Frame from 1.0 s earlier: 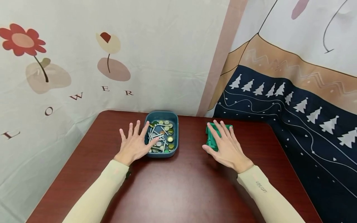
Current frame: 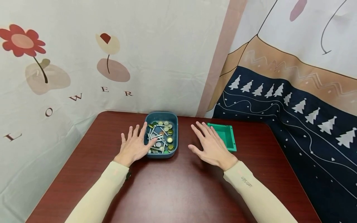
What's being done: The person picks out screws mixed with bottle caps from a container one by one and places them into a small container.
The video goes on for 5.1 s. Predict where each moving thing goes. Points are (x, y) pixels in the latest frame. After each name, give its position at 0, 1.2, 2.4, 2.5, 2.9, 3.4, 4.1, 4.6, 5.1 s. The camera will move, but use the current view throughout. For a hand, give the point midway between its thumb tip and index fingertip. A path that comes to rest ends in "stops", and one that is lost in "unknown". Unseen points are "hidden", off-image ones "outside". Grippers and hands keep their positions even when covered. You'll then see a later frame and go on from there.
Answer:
right hand: (186, 135) (167, 139) (150, 137) (149, 137) (146, 137) (146, 137) (150, 142) (154, 145) (155, 142)

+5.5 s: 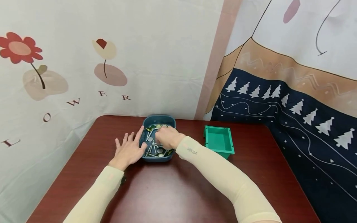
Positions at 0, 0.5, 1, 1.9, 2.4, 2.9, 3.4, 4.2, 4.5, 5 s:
long silver screw: hidden hidden hidden (182, 132) (193, 131) (201, 130) (209, 130) (214, 136) (214, 139) (212, 144)
right hand: (155, 145) (158, 143) (157, 138) (175, 133) (186, 131) (194, 129) (203, 129) (207, 136) (207, 137) (208, 139)

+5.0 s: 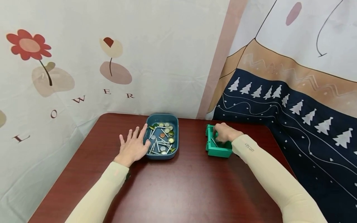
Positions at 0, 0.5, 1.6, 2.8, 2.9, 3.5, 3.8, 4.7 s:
right hand: (210, 137) (207, 133) (186, 127) (159, 135) (158, 136) (151, 142) stops

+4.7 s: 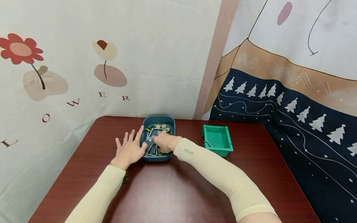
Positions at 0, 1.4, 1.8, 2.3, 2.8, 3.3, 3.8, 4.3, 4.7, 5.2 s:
long silver screw: hidden hidden (160, 140) (163, 137) (170, 136) (181, 137) (188, 134) (196, 132) (203, 132) (210, 133)
right hand: (149, 146) (154, 143) (154, 143) (156, 139) (162, 137) (173, 137) (180, 133) (188, 131) (195, 130) (203, 130)

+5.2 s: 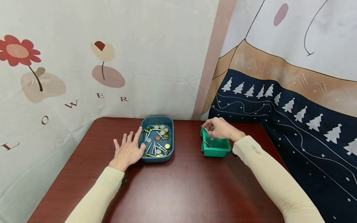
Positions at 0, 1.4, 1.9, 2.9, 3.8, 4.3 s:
right hand: (201, 130) (203, 138) (203, 137) (202, 129) (188, 130) (179, 131)

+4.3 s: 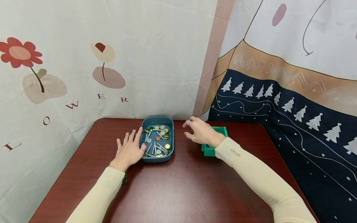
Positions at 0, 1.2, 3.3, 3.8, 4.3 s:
right hand: (179, 131) (154, 142) (149, 148) (151, 148) (154, 143)

